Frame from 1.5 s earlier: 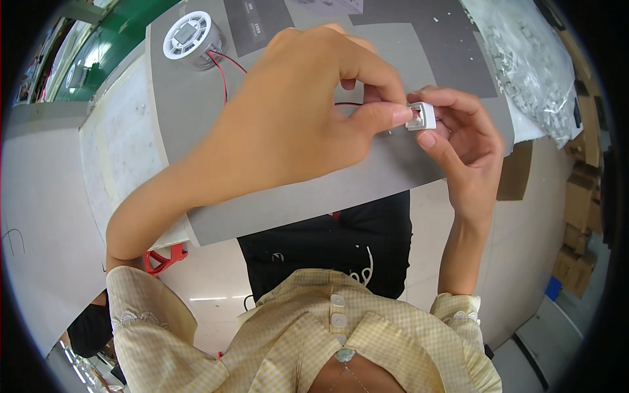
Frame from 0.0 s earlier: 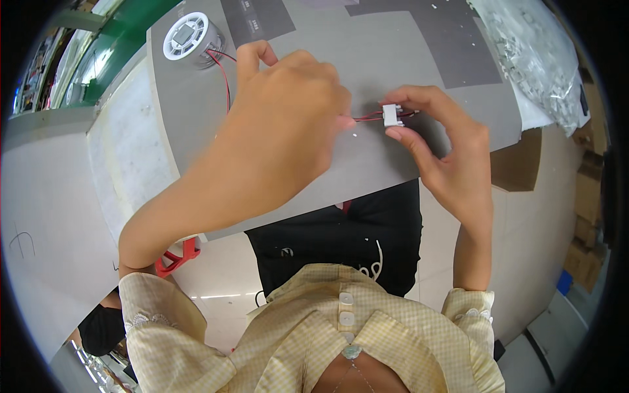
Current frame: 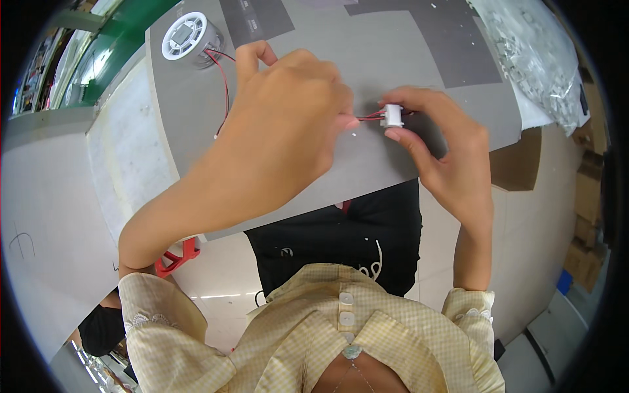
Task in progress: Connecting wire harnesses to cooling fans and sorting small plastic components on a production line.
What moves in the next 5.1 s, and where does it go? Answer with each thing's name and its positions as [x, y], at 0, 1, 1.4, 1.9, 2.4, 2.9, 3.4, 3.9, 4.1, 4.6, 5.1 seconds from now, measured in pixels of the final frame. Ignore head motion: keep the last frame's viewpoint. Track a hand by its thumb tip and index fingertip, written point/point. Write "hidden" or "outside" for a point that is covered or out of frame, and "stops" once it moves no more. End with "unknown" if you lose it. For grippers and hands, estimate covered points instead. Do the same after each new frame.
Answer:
white round cooling fan with wires: hidden [351, 117] [337, 140] [326, 134] [323, 135] [324, 131] [328, 144] [324, 140] [312, 138] hidden [55, 84]
small white plastic connector housing: [392, 115] [364, 97] [365, 127] [334, 77] [324, 120] [329, 154] [348, 165] [349, 148] [338, 156] hidden [74, 20]
left hand: [334, 119]/[334, 114] [358, 152]/[360, 77] [349, 170]/[354, 95] [330, 162]/[337, 82] [334, 168]/[340, 96] [334, 172]/[335, 99] [314, 155]/[325, 122] [320, 190]/[326, 126] [320, 174]/[321, 88] unknown
right hand: [395, 130]/[394, 102] [395, 127]/[395, 99] [390, 146]/[393, 120] [374, 131]/[369, 95] [373, 140]/[367, 113] [377, 136]/[375, 104] [367, 146]/[366, 119] [365, 147]/[365, 120] [363, 150]/[358, 118] [527, 34]/[527, 24] [523, 40]/[520, 25]

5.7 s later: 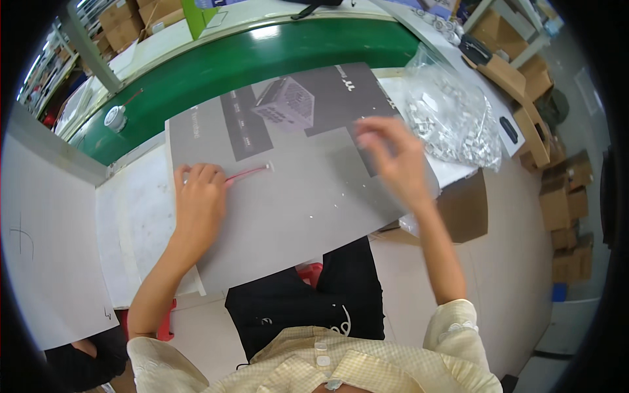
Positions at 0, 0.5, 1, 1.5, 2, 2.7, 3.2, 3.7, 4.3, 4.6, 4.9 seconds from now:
white round cooling fan with wires: [192, 181] [221, 191] stops
small white plastic connector housing: [361, 128] [345, 170] [333, 171] [320, 164] [316, 167] [320, 170] [316, 173] [307, 170] [313, 174] [307, 181] [314, 177]
left hand: [224, 184]/[233, 167] [266, 194]/[283, 177] [297, 179]/[299, 175] [294, 174]/[296, 168] [295, 181]/[293, 175] [289, 178]/[288, 180] [290, 184]/[292, 182] [290, 177]/[290, 173] [287, 172]/[280, 165] [290, 173]/[285, 170] [291, 183]/[285, 181]
right hand: [369, 138]/[366, 121] [345, 177]/[341, 159] [329, 185]/[326, 153] [320, 174]/[319, 144] [316, 182]/[316, 153] [321, 180]/[316, 157] [318, 188]/[315, 153] [308, 186]/[305, 156] [310, 184]/[314, 161] [306, 191]/[307, 168] [312, 189]/[313, 167]

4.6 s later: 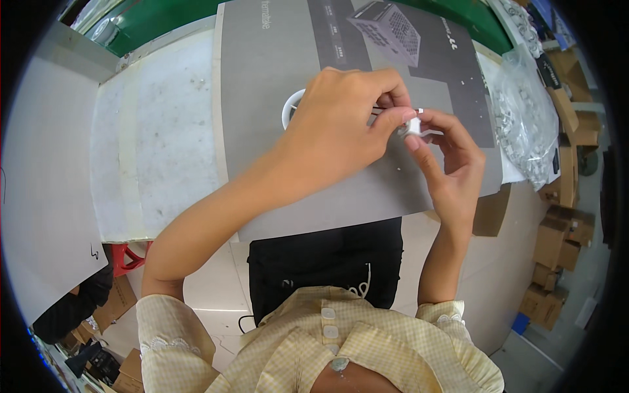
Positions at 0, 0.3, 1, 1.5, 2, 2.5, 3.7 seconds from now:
white round cooling fan with wires: [300, 111] [300, 111] [300, 111] [312, 115] [324, 120] [338, 125] [373, 120]
small white plastic connector housing: [411, 127] [419, 126] [422, 143] [407, 136] [386, 133] [368, 135] [386, 126]
left hand: [406, 113]/[397, 106] [400, 124]/[391, 119] [402, 144]/[395, 137] [374, 131]/[362, 121] [347, 126]/[351, 118] [330, 148]/[340, 105] [361, 146]/[373, 103]
right hand: [407, 139]/[415, 113] [415, 139]/[417, 113] [413, 157]/[417, 129] [407, 151]/[411, 125] [392, 148]/[395, 125] [379, 149]/[380, 126] [392, 139]/[399, 119]

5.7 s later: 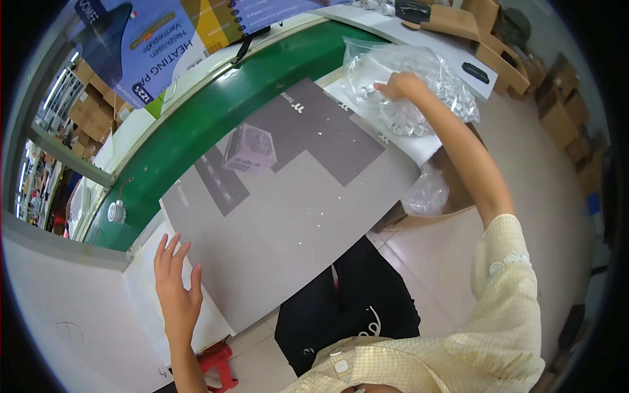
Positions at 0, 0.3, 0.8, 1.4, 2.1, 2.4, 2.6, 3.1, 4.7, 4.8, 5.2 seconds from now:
clear plastic bag of connectors: [413, 88] [425, 87] [420, 92] [407, 93] stops
bunch of small white connector housings: hidden hidden hidden [389, 73] [300, 145] [297, 159] [305, 168] stops
left hand: [194, 266]/[188, 244] [315, 203]/[331, 175] [383, 83]/[374, 83] [385, 56]/[386, 60] [284, 135]/[290, 132] [274, 139]/[287, 135] [275, 124]/[274, 116] [376, 116]/[362, 90] [318, 134]/[307, 127] [316, 141]/[304, 131] [367, 100]/[373, 92]
right hand: [373, 87]/[395, 88] [409, 89]/[428, 75] [384, 86]/[396, 77] [381, 64]/[385, 56] [295, 145]/[290, 134] [294, 168]/[283, 157] [306, 154]/[296, 143] [366, 96]/[377, 82] [315, 117]/[307, 115] [311, 117]/[306, 113] [379, 102]/[384, 89]

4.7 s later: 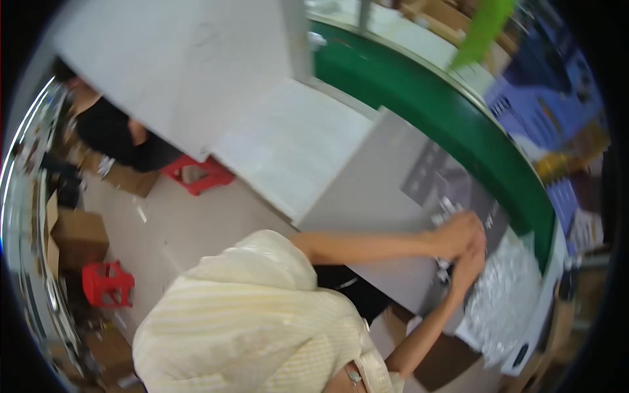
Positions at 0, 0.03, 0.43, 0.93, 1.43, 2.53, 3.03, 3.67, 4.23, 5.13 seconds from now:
bunch of small white connector housings: [445, 241] [445, 241] [445, 241] [445, 241] [470, 250] [476, 250] [476, 250] [476, 250] [476, 250] [467, 244]
left hand: [471, 243]/[474, 232] [466, 243]/[471, 231] [499, 275]/[505, 277] [430, 287]/[472, 244] [451, 269]/[481, 229] [502, 250]/[505, 246] [495, 270]/[491, 264] [518, 265]/[506, 267] [478, 236]/[476, 234] [466, 224]/[471, 205]
right hand: [484, 239]/[483, 229] [484, 238]/[485, 228] [495, 277]/[505, 277] [488, 242]/[502, 239] [499, 247]/[509, 244] [493, 272]/[506, 274] [489, 272]/[494, 274] [514, 269]/[508, 273] [473, 236]/[477, 232] [510, 251]/[518, 252]

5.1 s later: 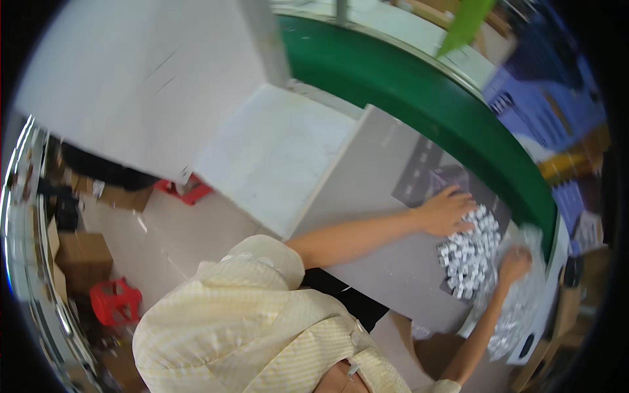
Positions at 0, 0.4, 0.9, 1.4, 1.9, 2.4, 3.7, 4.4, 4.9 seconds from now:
clear plastic bag of connectors: [516, 295] [517, 281] [519, 284] [510, 300] [510, 300] [512, 302] [510, 302] [507, 293] [523, 297]
bunch of small white connector housings: [469, 251] [461, 262] [461, 262] [472, 250] [471, 251] [469, 259] [464, 260] [464, 260] [465, 254]
left hand: [468, 228]/[473, 205] [453, 223]/[458, 205] [414, 218]/[417, 197] [415, 281]/[458, 233] [427, 279]/[469, 230] [444, 281]/[480, 229] unknown
right hand: [514, 246]/[522, 248] [526, 254]/[533, 257] [535, 259]/[537, 263] [443, 253]/[448, 249] [453, 265]/[458, 257] [520, 267]/[528, 277] [531, 271]/[534, 281] [535, 269]/[528, 279] [455, 229]/[474, 225]

